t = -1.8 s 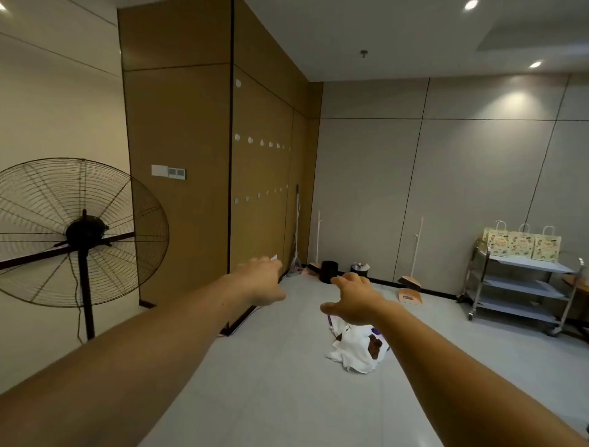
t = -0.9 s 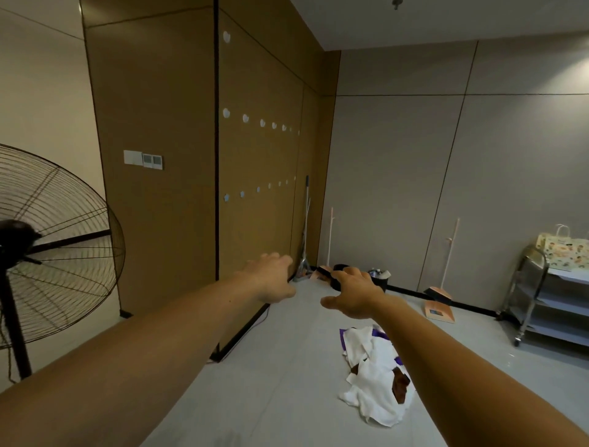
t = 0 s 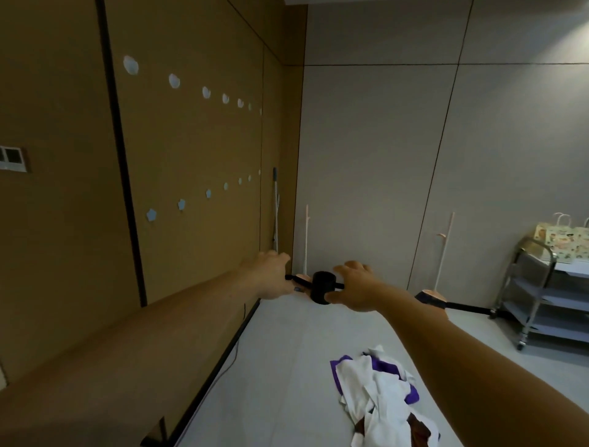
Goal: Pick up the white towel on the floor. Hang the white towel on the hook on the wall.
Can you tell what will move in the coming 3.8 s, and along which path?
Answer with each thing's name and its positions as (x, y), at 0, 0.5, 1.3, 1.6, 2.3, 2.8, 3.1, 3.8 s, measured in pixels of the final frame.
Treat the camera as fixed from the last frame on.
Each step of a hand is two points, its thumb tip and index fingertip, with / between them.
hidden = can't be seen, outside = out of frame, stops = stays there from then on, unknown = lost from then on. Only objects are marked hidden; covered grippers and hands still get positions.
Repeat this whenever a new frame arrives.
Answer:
white towel: (387, 433) (387, 433) (387, 433) (387, 433) outside (385, 421) (391, 363) (376, 266)
left hand: (296, 285)/(286, 257) (304, 247)/(301, 237) (382, 290)/(385, 283) (382, 321)/(385, 320) (365, 404)/(366, 405) (378, 391)/(381, 389) (394, 350)/(402, 349) (373, 249)/(374, 249)
right hand: (325, 295)/(334, 272) (321, 252)/(328, 239) (387, 293)/(399, 292) (395, 325)/(403, 330) (373, 418)/(386, 428) (392, 404)/(390, 407) (398, 341)/(396, 342) (394, 250)/(397, 255)

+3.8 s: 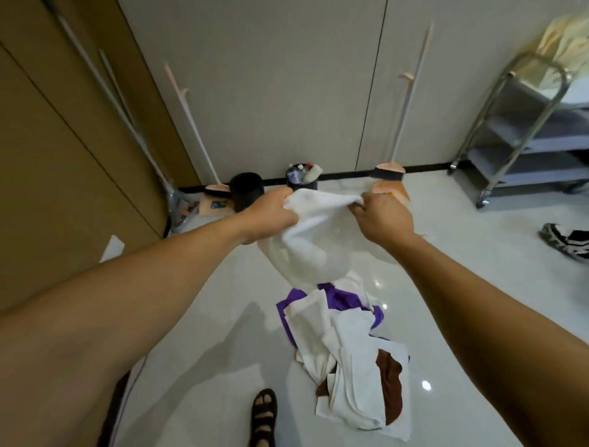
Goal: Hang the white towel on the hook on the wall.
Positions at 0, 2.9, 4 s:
white towel: (313, 235) outside hidden
left hand: (297, 218)/(302, 214) outside unknown
right hand: (353, 198)/(360, 205) outside unknown

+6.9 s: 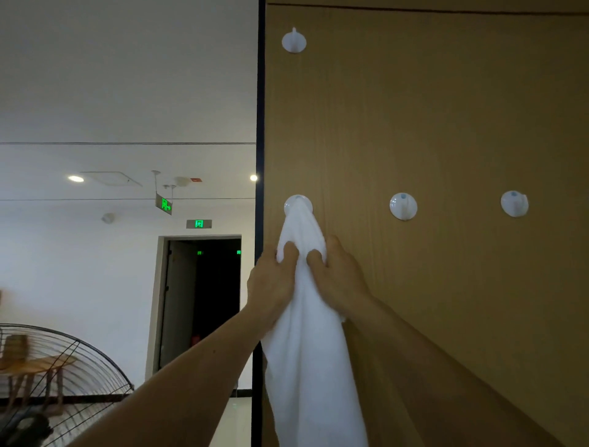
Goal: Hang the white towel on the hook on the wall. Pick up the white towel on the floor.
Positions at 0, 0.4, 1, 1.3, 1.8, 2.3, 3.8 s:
white towel: (308, 341) (323, 359) (297, 348) (293, 397) stops
left hand: (289, 243)/(292, 255) (302, 265)/(299, 285) (301, 425)/(291, 431) outside unknown
right hand: (308, 249)/(313, 248) (317, 269)/(330, 295) (361, 393)/(355, 402) outside unknown

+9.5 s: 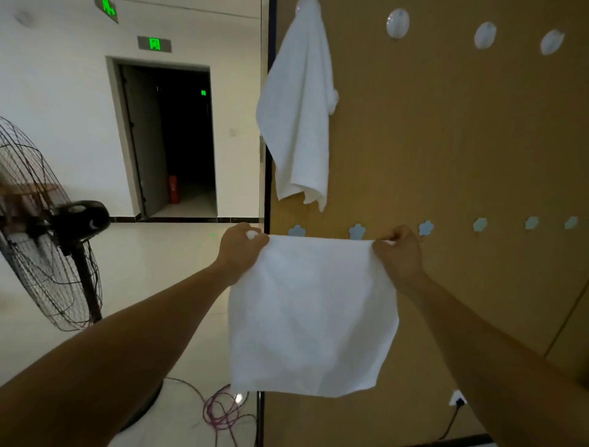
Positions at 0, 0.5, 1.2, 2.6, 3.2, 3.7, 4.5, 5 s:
white towel: (313, 313) (297, 329) (297, 307) (293, 325) (298, 307) stops
left hand: (262, 236)/(256, 245) (287, 259)/(276, 263) (286, 257)/(281, 268) (291, 279)/(291, 281) (309, 356)/(297, 346) outside outside outside
right hand: (378, 243)/(381, 237) (316, 251)/(322, 257) (303, 251)/(309, 258) (301, 287)/(303, 282) (334, 336)/(354, 318) outside unknown

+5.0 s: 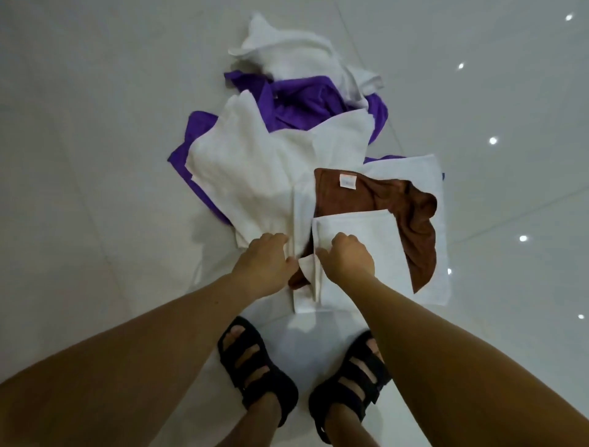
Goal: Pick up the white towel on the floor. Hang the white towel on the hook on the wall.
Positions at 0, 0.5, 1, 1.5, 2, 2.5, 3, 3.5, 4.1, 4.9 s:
white towel: (364, 253) (340, 247) hidden hidden hidden hidden hidden hidden hidden hidden
left hand: (294, 255)/(284, 235) (305, 227)/(291, 199) unknown
right hand: (320, 246)/(334, 248) (377, 208)/(374, 223) unknown

